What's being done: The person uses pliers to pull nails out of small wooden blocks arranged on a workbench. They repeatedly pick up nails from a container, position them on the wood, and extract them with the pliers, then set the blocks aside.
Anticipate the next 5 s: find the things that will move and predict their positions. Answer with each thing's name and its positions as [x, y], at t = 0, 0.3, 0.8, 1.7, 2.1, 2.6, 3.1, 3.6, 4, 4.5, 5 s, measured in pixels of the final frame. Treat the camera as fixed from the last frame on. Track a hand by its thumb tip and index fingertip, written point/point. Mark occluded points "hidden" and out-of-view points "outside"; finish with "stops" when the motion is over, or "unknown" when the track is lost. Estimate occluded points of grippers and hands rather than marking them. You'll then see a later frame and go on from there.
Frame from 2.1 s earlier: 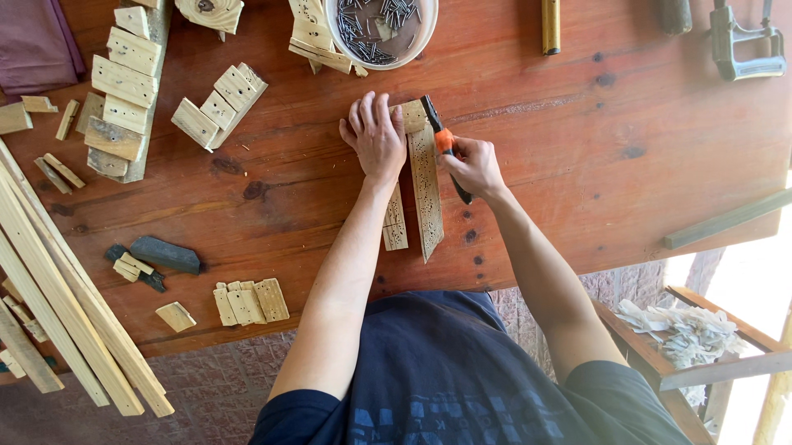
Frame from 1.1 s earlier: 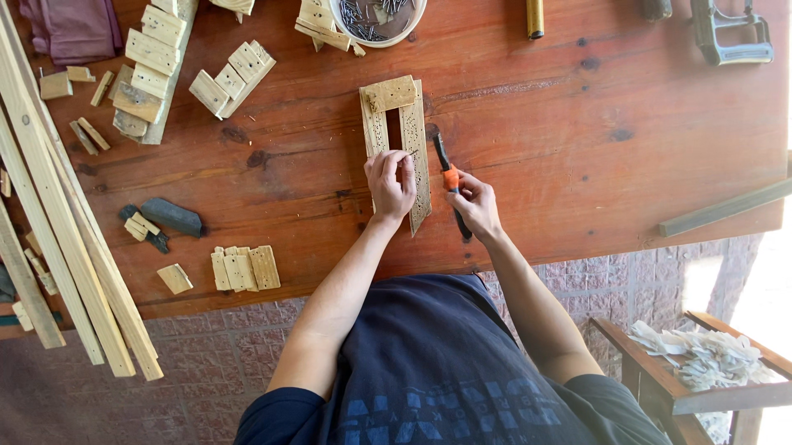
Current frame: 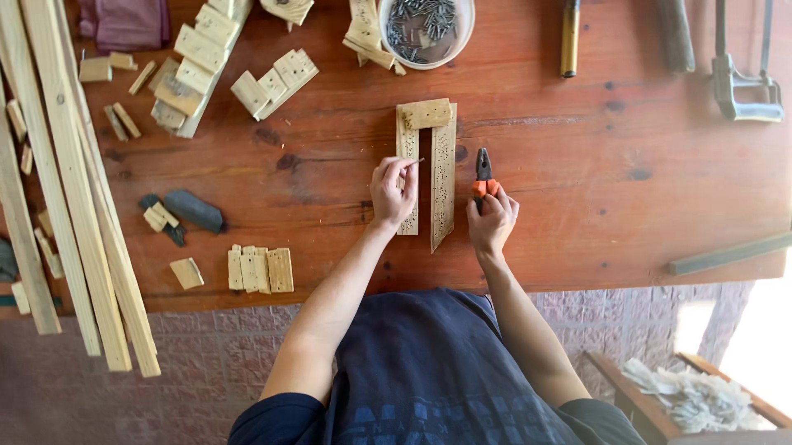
orange-handled pliers: [485, 188] [488, 188] [490, 181] [434, 129] [433, 129] [431, 128] [430, 130] stops
left hand: [412, 165]/[415, 163] [419, 114]/[423, 113] [417, 57]/[418, 56] [419, 133]/[400, 102] [418, 135]/[397, 104] [419, 133]/[399, 105] [413, 138]/[399, 106] [413, 133]/[398, 108] [415, 130]/[399, 108] [409, 135]/[397, 108] [415, 134]/[398, 109]
right hand: [470, 200]/[482, 195] [475, 200]/[487, 195] [484, 193]/[484, 190] [430, 150]/[438, 140] [430, 152]/[438, 140] [427, 150]/[439, 142] [429, 153]/[438, 140] [424, 149]/[434, 119] [428, 146]/[435, 121] [434, 160]/[433, 117] [433, 154]/[434, 115]

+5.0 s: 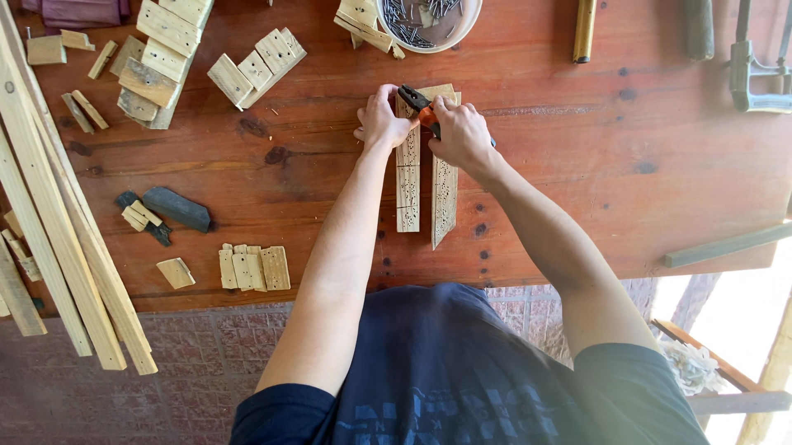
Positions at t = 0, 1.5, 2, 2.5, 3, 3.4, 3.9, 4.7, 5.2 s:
orange-handled pliers: [428, 115] [429, 116] [441, 116] [452, 149] [495, 159] [502, 165] [503, 161] [497, 177] [497, 177]
small wooden block with nail holes: [426, 100] [428, 99] [424, 99] [433, 100] [433, 100] [433, 100] [435, 99] [385, 220] [282, 255]
small metal nail: hidden hidden hidden [435, 120] [439, 91] hidden hidden hidden hidden
left hand: [418, 122]/[399, 93] [414, 121]/[400, 92] [417, 116]/[394, 87] [437, 122]/[436, 119] [442, 93]/[441, 94] [422, 38]/[422, 38] [450, 104]/[447, 74] [393, 240]/[373, 211] [292, 282]/[256, 280]
right hand: [437, 143]/[438, 99] [440, 136]/[435, 96] [449, 145]/[442, 106] [455, 182]/[443, 154] [486, 190]/[497, 154] [489, 180]/[512, 158] [483, 174]/[511, 153] [393, 210]/[395, 197] [293, 245]/[285, 236]

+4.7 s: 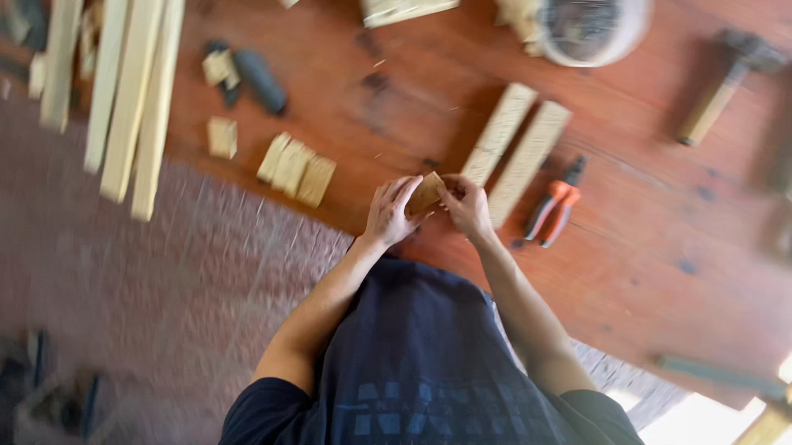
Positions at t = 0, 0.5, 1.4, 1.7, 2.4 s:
small wooden block with nail holes: [424, 194] [314, 197] [299, 197] stops
square-ended wooden strip with pencil lines: [496, 135] [496, 135] [496, 135] [496, 135] [462, 136]
wooden strip with pointed end: [526, 166] [526, 166] [526, 166] [526, 166] [489, 151]
left hand: [428, 212]/[422, 177] [318, 222]/[286, 207] [341, 213]/[338, 203] [413, 209]/[409, 191] [457, 183]/[440, 154]
right hand: [436, 186]/[441, 176] [328, 190]/[324, 180] [390, 223]/[392, 216] [467, 222]/[477, 214] [461, 206]/[493, 174]

